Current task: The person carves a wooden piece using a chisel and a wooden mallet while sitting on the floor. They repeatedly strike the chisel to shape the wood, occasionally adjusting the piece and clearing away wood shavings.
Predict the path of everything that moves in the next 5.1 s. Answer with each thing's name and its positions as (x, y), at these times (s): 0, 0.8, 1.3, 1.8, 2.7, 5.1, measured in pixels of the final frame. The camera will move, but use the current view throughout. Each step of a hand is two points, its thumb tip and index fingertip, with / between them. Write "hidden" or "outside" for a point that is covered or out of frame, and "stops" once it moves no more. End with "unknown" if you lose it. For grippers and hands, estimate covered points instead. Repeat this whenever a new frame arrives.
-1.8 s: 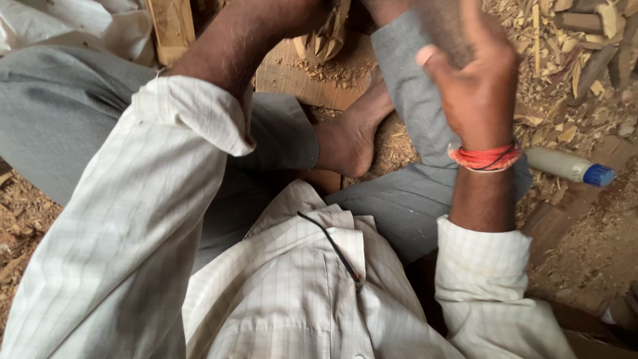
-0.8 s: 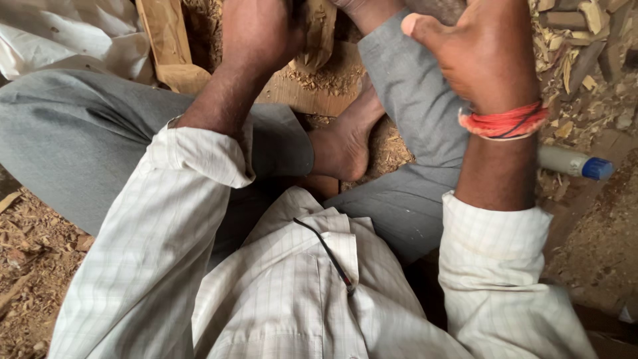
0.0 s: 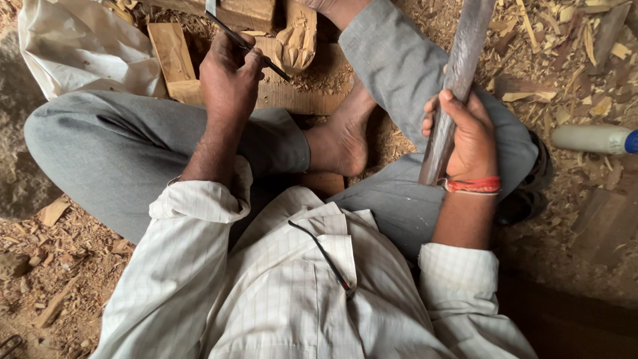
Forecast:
dark wooden mallet bar: (459, 80) (460, 76) (458, 74) (455, 75) (447, 73) (344, 40)
thin black chisel: (247, 46) (267, 73) (279, 89) stops
left hand: (255, 50)/(249, 44) (305, 92)/(297, 83) outside outside outside unknown
right hand: (447, 95)/(444, 77) (442, 94)/(441, 69) (444, 91)/(440, 72) (439, 91)/(440, 68) (430, 94)/(429, 88) (343, 56)/(340, 16)

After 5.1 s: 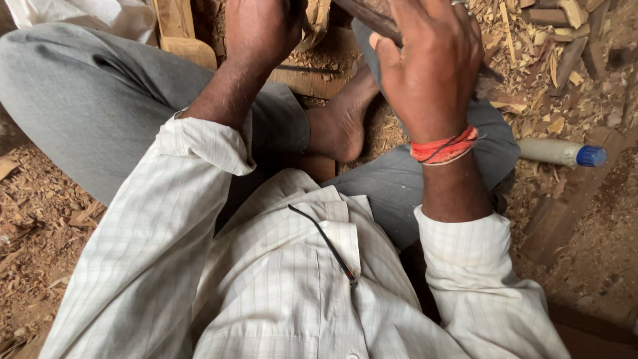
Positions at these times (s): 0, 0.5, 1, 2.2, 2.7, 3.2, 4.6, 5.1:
dark wooden mallet bar: (384, 22) (365, 21) (375, 28) (443, 44) (435, 44) (422, 54) (410, 56) (417, 49)
wide flat steel chisel: hidden hidden hidden (261, 28) outside outside outside outside
right hand: (378, 39)/outside (374, 41)/outside (370, 48)/outside (432, 59)/(431, 46) (439, 66)/(433, 44) (418, 71)/(419, 45) (406, 79)/(415, 49) (403, 74)/(430, 39)

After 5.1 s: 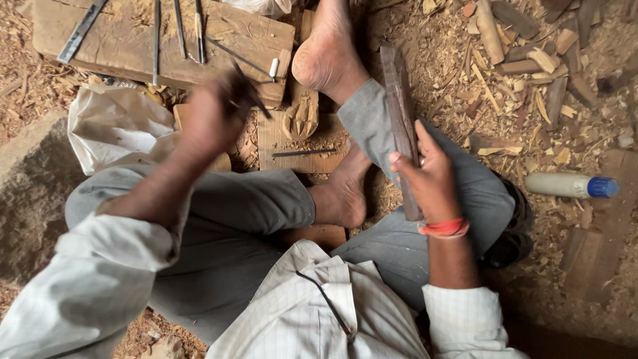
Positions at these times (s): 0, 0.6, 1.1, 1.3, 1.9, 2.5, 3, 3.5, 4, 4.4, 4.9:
dark wooden mallet bar: (401, 130) (330, 220) (332, 214) (342, 194) (335, 206) (332, 189) (319, 180) (323, 204) (323, 214) (318, 181) (324, 200)
shiny steel gouge chisel: (250, 89) (307, 130) (305, 133) (305, 136) (304, 133) (303, 132) (302, 130) (304, 133) stops
left hand: (246, 96)/(248, 87) (295, 170)/(314, 157) (300, 169)/(314, 155) (299, 168)/(309, 152) (297, 167)/(304, 148) (295, 160)/(316, 148) (288, 151)/(312, 147) (296, 151)/(323, 132) (299, 162)/(322, 145) (293, 154)/(318, 144) (293, 149)/(319, 138)
right hand: (391, 155)/(412, 117) (364, 205)/(356, 193) (357, 190)/(353, 184) (369, 177)/(369, 175) (362, 185)/(362, 184) (364, 182)/(362, 178) (342, 188)/(354, 181) stops

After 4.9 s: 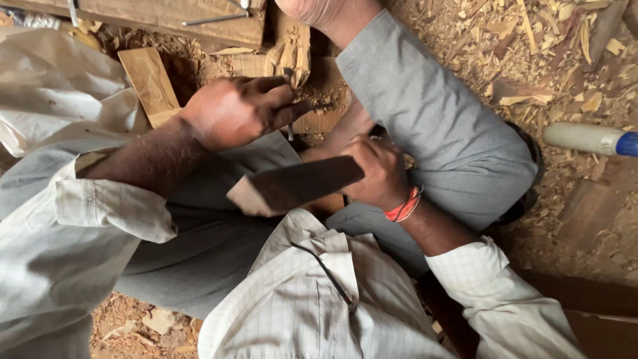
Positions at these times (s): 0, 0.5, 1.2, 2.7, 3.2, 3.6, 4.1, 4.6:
dark wooden mallet bar: (314, 179) (306, 159) (414, 136) hidden (302, 114) (302, 114) (302, 114) (326, 70)
carved wooden leg with paw end: (289, 50) (289, 50) (289, 50) (255, 10) (267, 11) (289, 8) (286, 106) (265, 59)
shiny steel gouge chisel: (289, 103) (292, 103) (56, 59) hidden outside (94, 64) hidden hidden
left hand: (274, 119)/(304, 103) (283, 116)/(300, 108) (2, 1)/outside unknown
right hand: (336, 162)/(348, 155) (336, 162)/(346, 154) (381, 172)/(389, 140) (234, 88)/(258, 34) (261, 74)/(280, 33) (348, 116)/(340, 79) (330, 135)/(328, 93) (331, 103)/(331, 100)

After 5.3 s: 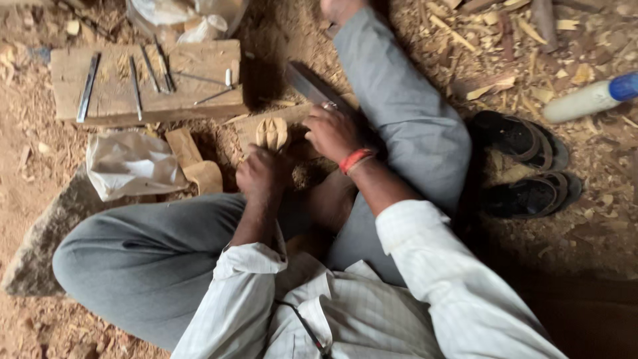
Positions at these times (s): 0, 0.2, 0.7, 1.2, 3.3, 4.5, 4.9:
dark wooden mallet bar: (324, 97) (344, 107) (329, 111) (332, 97) (369, 99) (372, 112) (362, 107)
carved wooden leg with paw end: (271, 137) (279, 132) (283, 163) stops
shiny steel gouge chisel: hidden hidden (231, 99) (270, 112) hidden hidden hidden
left hand: (289, 157)/(261, 158) (300, 151)/(267, 152) (241, 107)/(246, 124) (273, 116)/(269, 106) unknown
right hand: (315, 136)/(313, 130) (318, 133)/(315, 132) (339, 135)/(347, 114) (343, 127)/(351, 100) (343, 105)/(344, 86) (344, 107)/(351, 100) (338, 110)/(346, 101)

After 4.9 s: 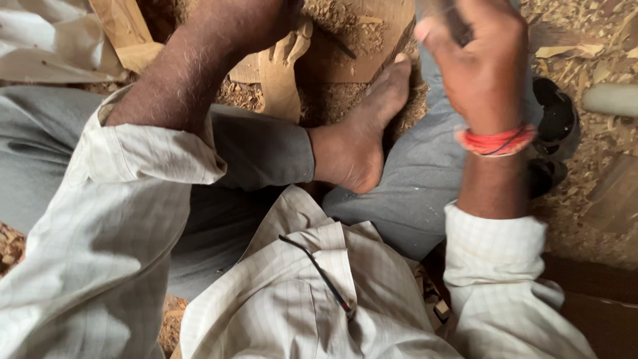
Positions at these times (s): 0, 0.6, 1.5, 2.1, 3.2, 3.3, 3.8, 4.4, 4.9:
dark wooden mallet bar: (447, 18) (432, 45) (303, 176) (283, 184) (282, 192) (283, 191) (280, 202) (265, 179) (281, 113)
right hand: (424, 19)/(443, 7) (399, 72)/(410, 49) (337, 147)/(341, 125) (321, 164)/(328, 115) (323, 161)/(324, 138) (324, 165)/(328, 136) (332, 162)/(335, 133) (315, 166)/(332, 120) (332, 144)/(345, 109)

